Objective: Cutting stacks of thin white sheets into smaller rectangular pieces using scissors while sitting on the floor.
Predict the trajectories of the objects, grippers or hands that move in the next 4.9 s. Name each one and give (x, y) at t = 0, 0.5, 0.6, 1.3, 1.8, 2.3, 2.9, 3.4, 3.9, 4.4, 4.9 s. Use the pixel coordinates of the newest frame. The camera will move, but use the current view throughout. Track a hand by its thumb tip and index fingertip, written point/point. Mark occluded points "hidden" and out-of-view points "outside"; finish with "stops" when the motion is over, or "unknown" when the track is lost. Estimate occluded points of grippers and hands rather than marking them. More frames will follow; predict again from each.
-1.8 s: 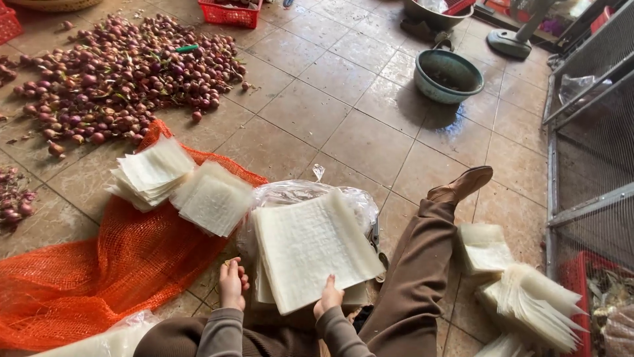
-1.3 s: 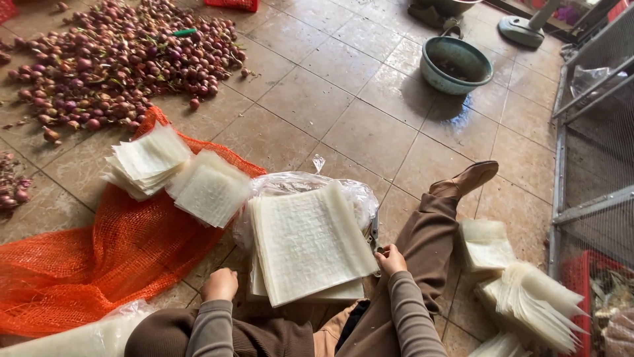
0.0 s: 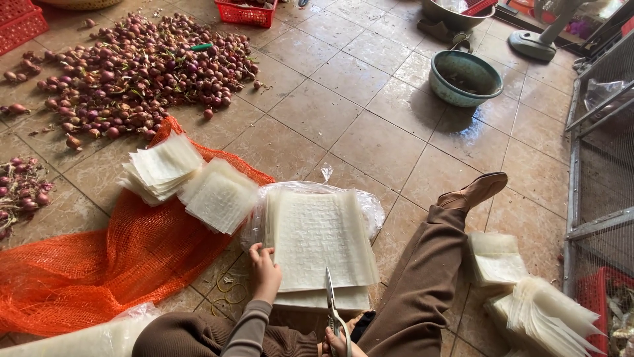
large metal scissors: (333, 309) (331, 318) (330, 314) (334, 302) (335, 309) (333, 298) (335, 289) (332, 287) (334, 281) (335, 275) (338, 275)
thick stack of large white sheets: (321, 240) (323, 227) (321, 226) (325, 231) (325, 236) stops
thin bunch of translucent white sheets: hidden hidden hidden hidden (314, 228) (311, 225) (330, 233) stops
left hand: (276, 266)/(272, 251) (275, 252)/(265, 230) (271, 252)/(264, 233) (281, 261)/(272, 240) (274, 256)/(264, 232) (276, 258)/(269, 241) (288, 263)/(281, 236) (284, 265)/(277, 240) (284, 266)/(278, 234) (289, 268)/(277, 245) (291, 267)/(279, 247)
right hand: (326, 318)/(323, 332) (344, 321)/(334, 345) (351, 322)/(339, 349) (352, 301)/(326, 328) (355, 308)/(327, 340) (354, 296)/(321, 324) (355, 289)/(321, 313) (341, 296)/(322, 297) (349, 286)/(318, 302) (343, 277)/(321, 297) (344, 276)/(332, 299)

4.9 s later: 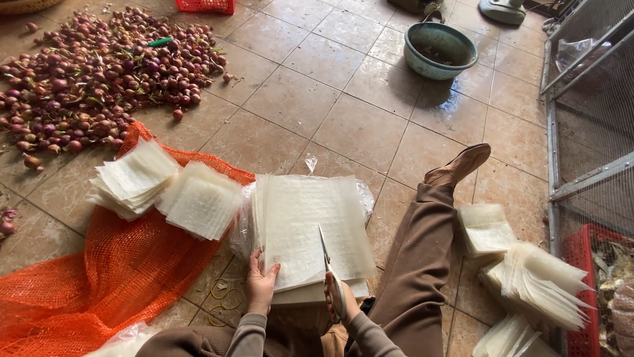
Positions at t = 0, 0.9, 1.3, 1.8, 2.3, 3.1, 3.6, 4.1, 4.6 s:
large metal scissors: (329, 269) (325, 240) (308, 226) (354, 237) (363, 259) (338, 283) (360, 282) (343, 308) (320, 292)
thin bunch of translucent white sheets: (315, 231) (297, 238) (278, 240) (254, 223) (331, 245) (310, 256) (283, 255) (283, 207) (301, 235)
left hand: (279, 267)/(265, 248) (274, 274)/(266, 253) (259, 276)/(251, 259) (247, 268)/(242, 255) (316, 283)/(302, 264) (306, 291)/(305, 292) (266, 243)/(280, 223) (243, 211)/(238, 196) (250, 264)/(249, 248)
right hand: (334, 269)/(325, 293) (332, 237)/(316, 247) (313, 222)/(300, 235) (369, 241)/(343, 256) (352, 273)/(361, 276) (318, 298)/(325, 293) (344, 298)/(349, 299) (351, 317)/(336, 320) (329, 315)/(316, 309)

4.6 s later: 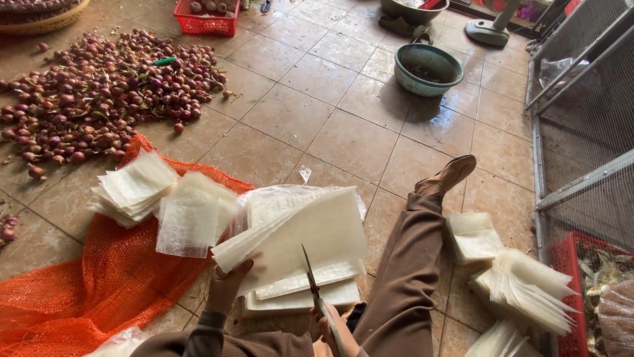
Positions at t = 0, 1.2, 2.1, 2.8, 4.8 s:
thin bunch of translucent white sheets: (297, 238) (295, 250) (269, 266) (325, 255) (195, 205)
left hand: (248, 265)/(247, 250) (260, 272)/(264, 269) (260, 281)/(262, 279) (319, 263)/(294, 254) (193, 224)/(169, 217)
right hand: (325, 315)/(312, 311) (311, 307)/(311, 305) (315, 273)/(305, 306) unknown

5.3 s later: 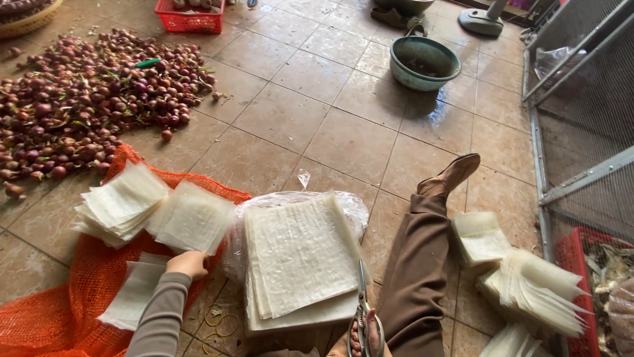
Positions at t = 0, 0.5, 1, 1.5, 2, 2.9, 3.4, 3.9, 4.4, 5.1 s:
large metal scissors: hidden (355, 313) (348, 321) (348, 324) (349, 323) (334, 327) (334, 311) (331, 297) (325, 287) (317, 241)
thin bunch of translucent white sheets: hidden hidden hidden hidden (315, 254) (310, 252) (316, 247) (312, 253) (311, 263) (281, 269)
left hand: (204, 273)/(204, 267) (247, 274)/(236, 267) (273, 280)/(252, 267) (273, 281)/(252, 270) (279, 277)/(270, 276) (269, 285)/(264, 270) (278, 287)/(273, 266) (276, 294)/(272, 272) (273, 300)/(267, 276) (264, 310)/(261, 286)

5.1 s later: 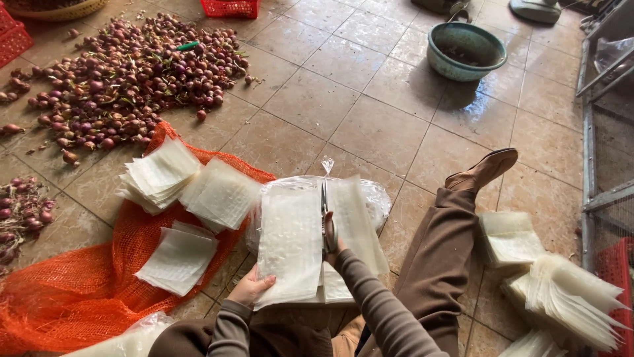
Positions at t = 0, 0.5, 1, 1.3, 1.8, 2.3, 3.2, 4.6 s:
large metal scissors: (327, 218) (363, 240) (366, 264) (351, 303) (403, 257) (509, 279) (438, 289) (341, 292)
thin bunch of translucent white sheets: (292, 243) (320, 244) (322, 238) (284, 218) (323, 237) (379, 227) (355, 261) (329, 254)
left hand: (274, 279)/(273, 257) (269, 265)/(279, 249) (285, 273)/(277, 259) (246, 262)/(240, 249) (279, 269)/(278, 256) (284, 269)/(270, 255) (299, 274)/(299, 257) (276, 265)/(278, 256)
right hand: (334, 213)/(311, 219) (336, 260)/(347, 239) (339, 273)/(347, 265) (365, 322)/(345, 319) (362, 253)/(363, 251) (441, 242)/(475, 253) (400, 273)/(401, 270) (348, 314)/(337, 320)

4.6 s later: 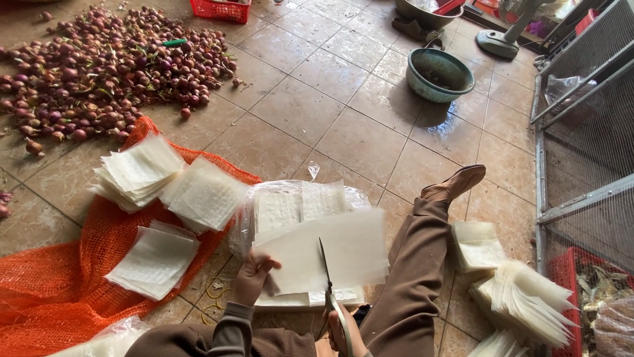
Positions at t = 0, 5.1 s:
thin bunch of translucent white sheets: (321, 252) (169, 244)
half-size translucent white sheets: (325, 210) (309, 225)
left hand: (268, 262)/(271, 253) (264, 205)/(268, 192)

